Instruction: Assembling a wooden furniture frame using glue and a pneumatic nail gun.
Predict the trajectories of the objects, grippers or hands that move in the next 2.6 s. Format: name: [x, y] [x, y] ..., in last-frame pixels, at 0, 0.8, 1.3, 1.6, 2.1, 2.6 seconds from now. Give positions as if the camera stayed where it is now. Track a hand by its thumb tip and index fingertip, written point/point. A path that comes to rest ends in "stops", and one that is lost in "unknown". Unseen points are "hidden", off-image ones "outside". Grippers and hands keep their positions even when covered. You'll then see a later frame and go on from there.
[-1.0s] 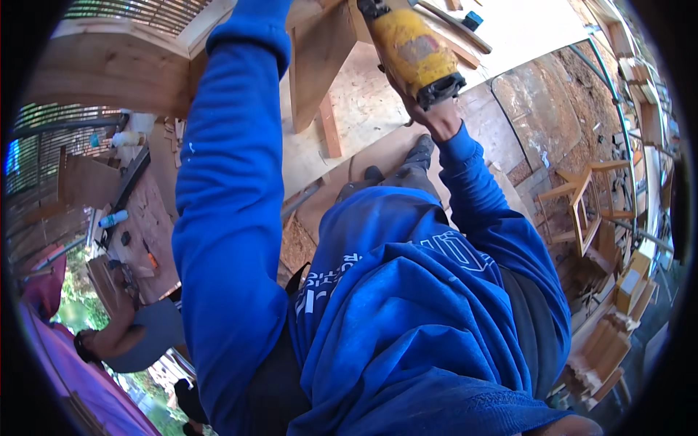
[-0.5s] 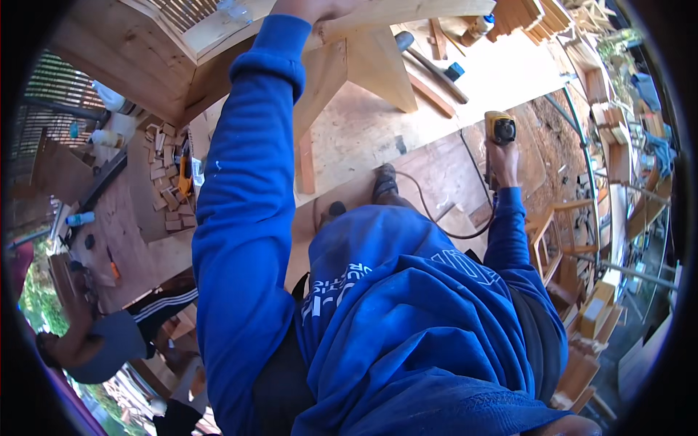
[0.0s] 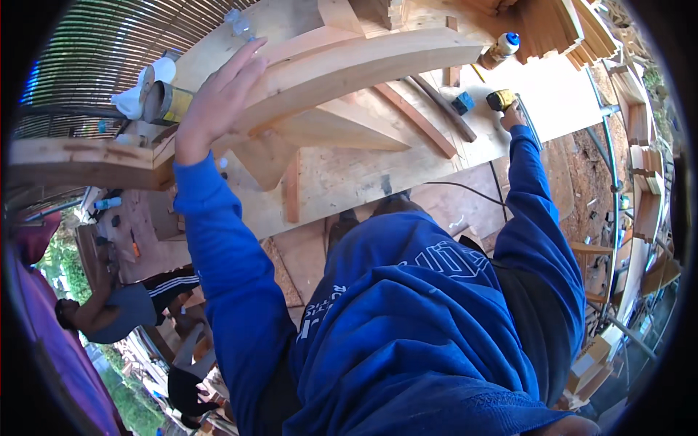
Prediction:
yellow pneumatic nail gun: [504, 101] [501, 122] [501, 122] [501, 122] [501, 122] hidden
blue sponge: [464, 102] [258, 163] [461, 84] [424, 90] hidden hidden
angled wooden furniture frame: [286, 96] [252, 104] [263, 106] [260, 122] [271, 95] [438, 84]
left hand: [255, 65]/[258, 46] [276, 66]/[289, 53] [290, 59]/[297, 47] [289, 74]/[293, 50] [276, 152]/[261, 144] [374, 154]/[361, 133]
right hand: [503, 112]/[515, 102] [292, 172]/[271, 160] [455, 94]/[461, 77] [417, 109]/[428, 70] [355, 116]/[361, 103] [496, 195]/[472, 176]

